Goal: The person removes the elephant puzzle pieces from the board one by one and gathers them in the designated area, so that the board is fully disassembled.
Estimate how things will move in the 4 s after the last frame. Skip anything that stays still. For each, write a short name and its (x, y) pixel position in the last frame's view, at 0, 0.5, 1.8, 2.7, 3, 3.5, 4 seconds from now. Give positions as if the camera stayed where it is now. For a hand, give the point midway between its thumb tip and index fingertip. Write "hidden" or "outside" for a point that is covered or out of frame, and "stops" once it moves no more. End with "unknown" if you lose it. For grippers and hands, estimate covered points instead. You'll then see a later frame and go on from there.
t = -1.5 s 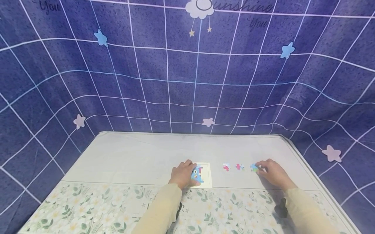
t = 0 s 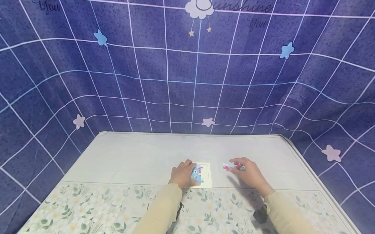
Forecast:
right hand: (226, 165) (212, 166) (197, 171) stops

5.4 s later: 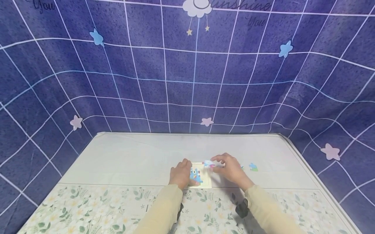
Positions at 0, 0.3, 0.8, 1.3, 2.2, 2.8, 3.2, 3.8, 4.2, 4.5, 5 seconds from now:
light blue and pink puzzle piece: (208, 164) (213, 165) (220, 168) (225, 173) (228, 177) stops
right hand: (208, 165) (212, 165) (219, 169) (224, 174) (227, 178) (227, 175) (223, 172) (215, 172) (208, 172) (205, 173) (200, 172)

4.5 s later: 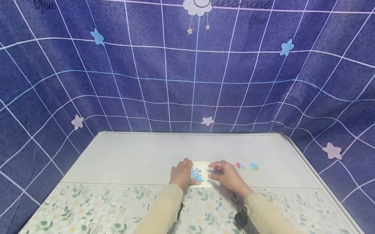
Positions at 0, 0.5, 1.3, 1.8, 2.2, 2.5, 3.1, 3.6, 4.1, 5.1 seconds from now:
right hand: (205, 172) (201, 172) (195, 172) stops

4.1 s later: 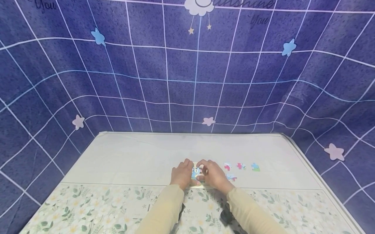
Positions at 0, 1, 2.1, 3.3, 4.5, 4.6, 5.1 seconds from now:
blue puzzle piece with elephant eye: (197, 173) (198, 173) (197, 173) (198, 173) (205, 170) (207, 170) (219, 170)
right hand: (193, 173) (193, 173) (193, 174) (198, 174) (204, 171) (205, 171) (218, 172)

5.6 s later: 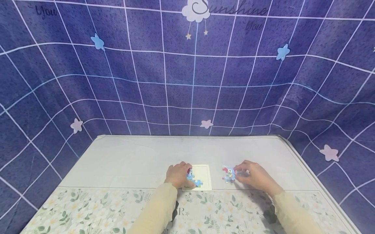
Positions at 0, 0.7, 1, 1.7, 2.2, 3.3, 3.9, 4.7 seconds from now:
blue puzzle piece with elephant eye: (231, 173) (242, 177) (243, 179) (242, 179) hidden (242, 179) stops
right hand: (231, 173) (241, 178) (242, 180) (240, 179) (232, 172) (204, 179) (195, 183) (194, 185)

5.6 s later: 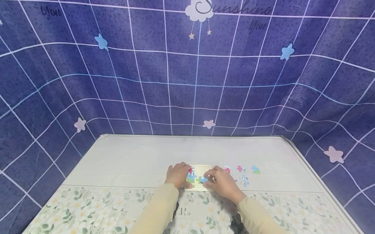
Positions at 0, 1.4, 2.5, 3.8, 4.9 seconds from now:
blue and green edge puzzle piece: (202, 180) (209, 172) (241, 172) (259, 181) hidden
right hand: (200, 181) (208, 173) (239, 173) (258, 181) (234, 171)

